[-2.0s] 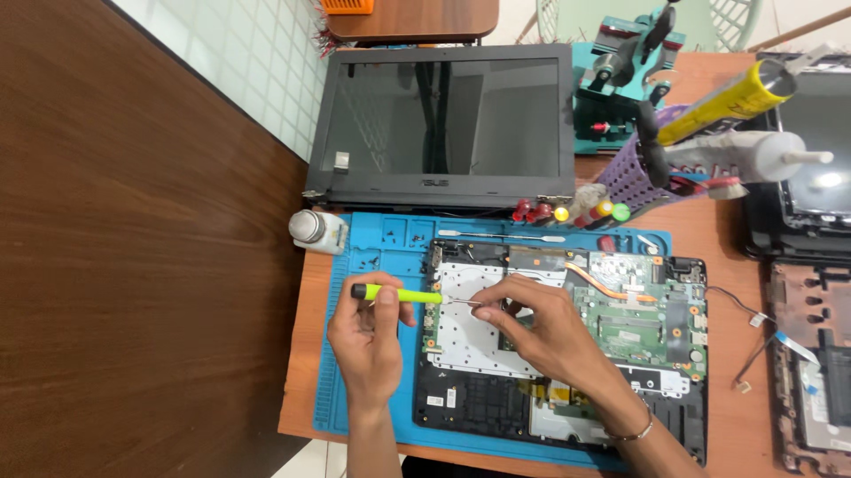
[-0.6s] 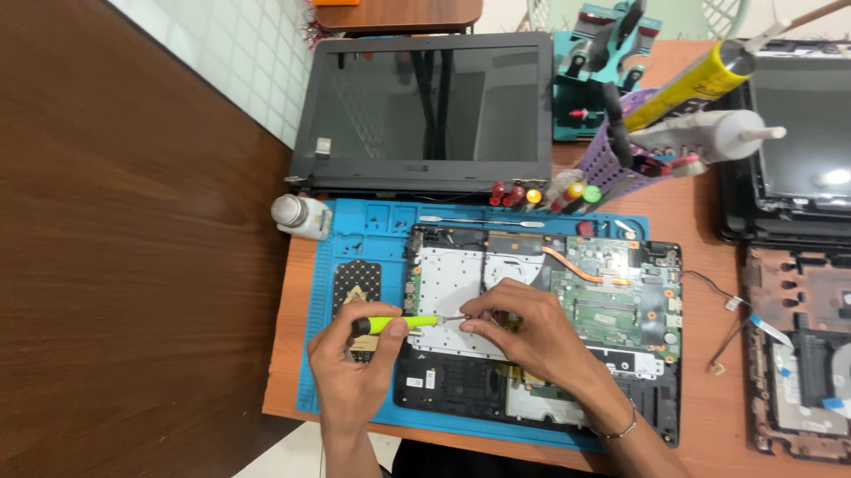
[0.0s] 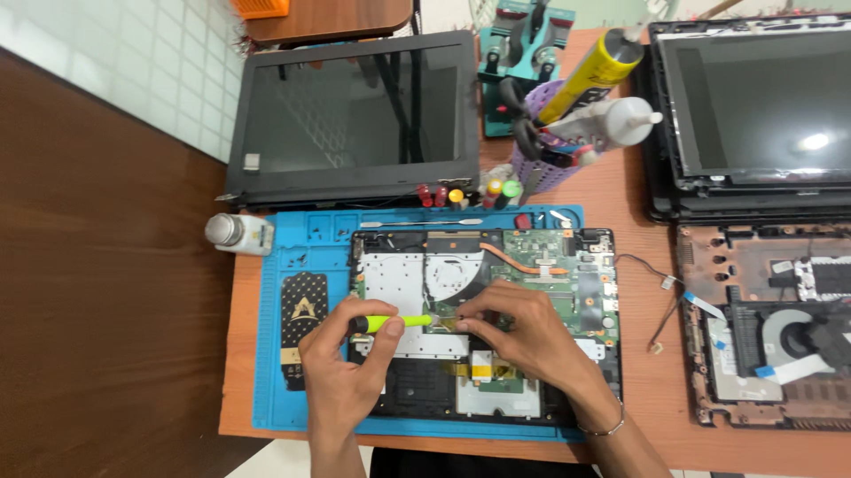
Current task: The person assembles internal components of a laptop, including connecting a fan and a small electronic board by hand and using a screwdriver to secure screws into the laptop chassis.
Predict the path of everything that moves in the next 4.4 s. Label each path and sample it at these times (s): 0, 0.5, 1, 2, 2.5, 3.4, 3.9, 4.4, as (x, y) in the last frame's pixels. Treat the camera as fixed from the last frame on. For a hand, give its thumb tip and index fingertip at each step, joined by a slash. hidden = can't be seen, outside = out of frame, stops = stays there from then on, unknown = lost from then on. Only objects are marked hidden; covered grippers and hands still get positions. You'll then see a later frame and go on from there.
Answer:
neon green screwdriver with black cap: (402, 321) (450, 304) (504, 270) (538, 267) stops
left hand: (398, 318)/(386, 311) (452, 300)/(444, 294) (514, 273)/(505, 264) (544, 274)/(535, 260) (547, 275)/(540, 266) stops
right hand: (461, 328)/(461, 315) (506, 326)/(507, 295) (553, 294)/(548, 278) stops

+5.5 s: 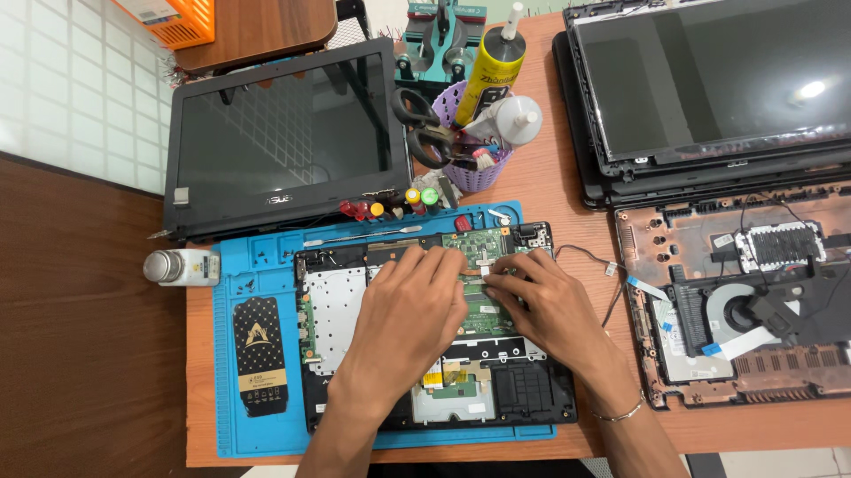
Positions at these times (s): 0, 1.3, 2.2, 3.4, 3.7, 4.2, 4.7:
left hand: (459, 289)/(454, 278) (463, 288)/(460, 276) (463, 305)/(470, 268) (477, 281)/(459, 268) (465, 284)/(468, 246) (477, 276)/(465, 265) (464, 284)/(469, 252)

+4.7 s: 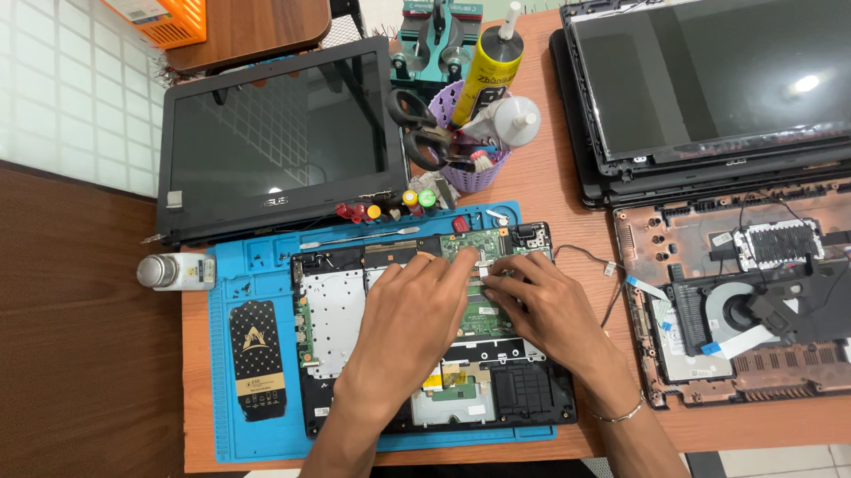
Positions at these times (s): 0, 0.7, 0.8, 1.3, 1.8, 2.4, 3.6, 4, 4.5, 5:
neon green screwdriver with black cap: hidden hidden hidden hidden hidden hidden (428, 293) (396, 296) (308, 301) (187, 291)
left hand: (464, 286)/(469, 253) (466, 302)/(477, 254) (472, 284)/(468, 251) (474, 281)/(466, 251) (472, 282)/(466, 250) (467, 284)/(463, 254) (423, 293)/(428, 255) (392, 295)/(400, 266) (301, 297)/(301, 271) (176, 276)/(183, 285)
right hand: (492, 299)/(487, 283) (493, 299)/(488, 283) (493, 299)/(488, 283) (494, 299)/(488, 283) (493, 299)/(488, 283) (493, 299)/(488, 283) (493, 304)/(482, 286) (493, 307)/(473, 286) (423, 309)/(415, 295) (314, 314)/(307, 287)

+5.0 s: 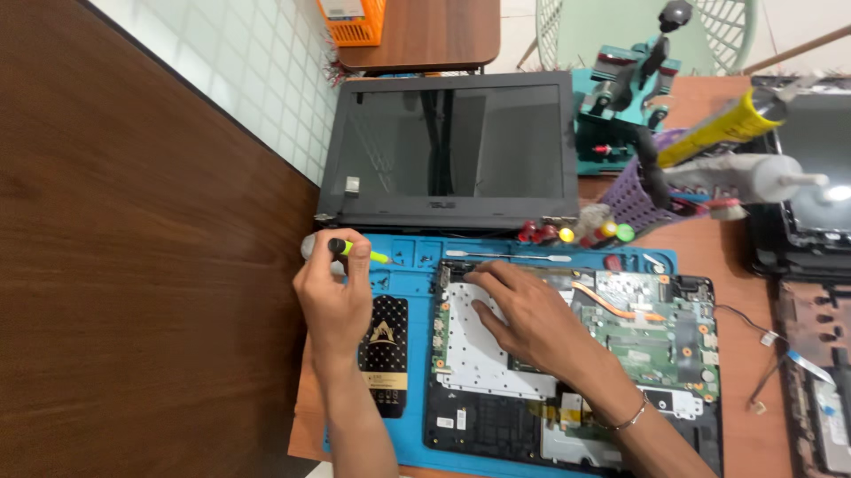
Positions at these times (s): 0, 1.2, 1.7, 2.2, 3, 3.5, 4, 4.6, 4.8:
neon green screwdriver with black cap: (368, 254) (364, 257) (402, 267) (463, 286) (611, 315) (655, 310) (676, 310) (679, 309) (686, 314)
left hand: (365, 236)/(364, 246) (353, 246)/(357, 251) (385, 250)/(396, 262) (461, 274)/(456, 276) (632, 320)/(613, 308) (674, 323)/(657, 309) (694, 323)/(677, 312) (697, 321)/(680, 308) (701, 324)/(686, 313)
right hand: (475, 306)/(473, 279) (450, 298)/(445, 262) (463, 299)/(462, 289) (509, 317)/(507, 306) (603, 343)/(605, 325) (660, 349)/(670, 316) (671, 341)/(671, 324) stops

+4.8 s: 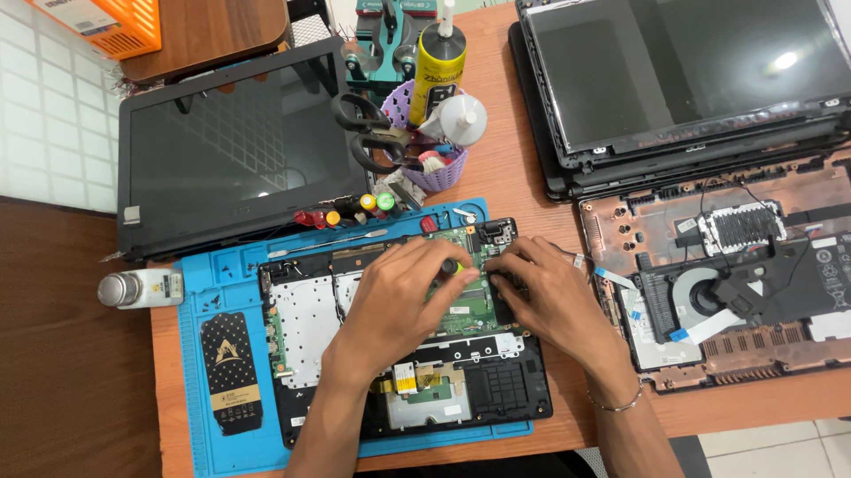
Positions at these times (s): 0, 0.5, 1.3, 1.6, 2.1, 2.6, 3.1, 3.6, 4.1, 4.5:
left hand: (472, 275)/(461, 268) (466, 276)/(459, 268) (477, 282)/(470, 270) (475, 283)/(475, 266) (477, 293)/(481, 261) (488, 284)/(480, 256) (474, 288)/(486, 241) (481, 278)/(475, 236) (477, 269)/(469, 238) (482, 274)/(471, 225)

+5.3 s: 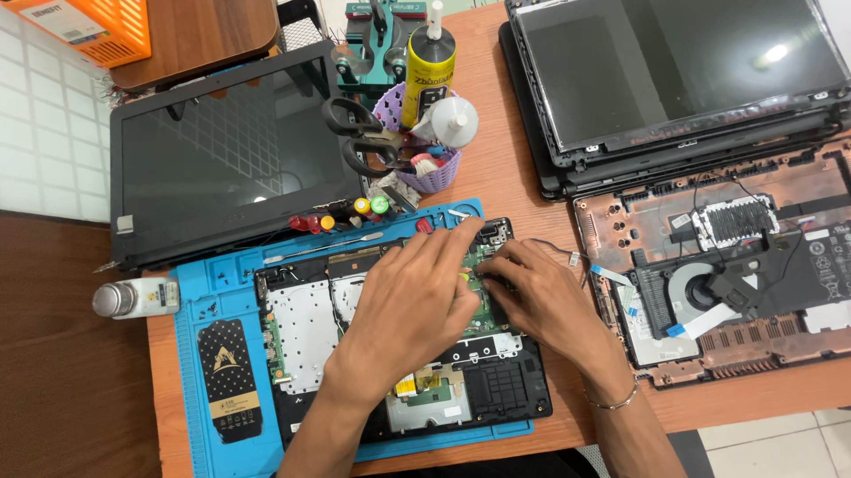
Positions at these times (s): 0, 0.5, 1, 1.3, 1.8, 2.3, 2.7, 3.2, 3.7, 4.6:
left hand: (459, 279)/(470, 225) (461, 274)/(466, 224) (477, 272)/(467, 224) (459, 282)/(469, 226) (462, 285)/(473, 228) (477, 273)/(470, 231) (476, 275)/(473, 230) (469, 272)/(474, 231) (470, 280)/(482, 227) (465, 283)/(481, 228)

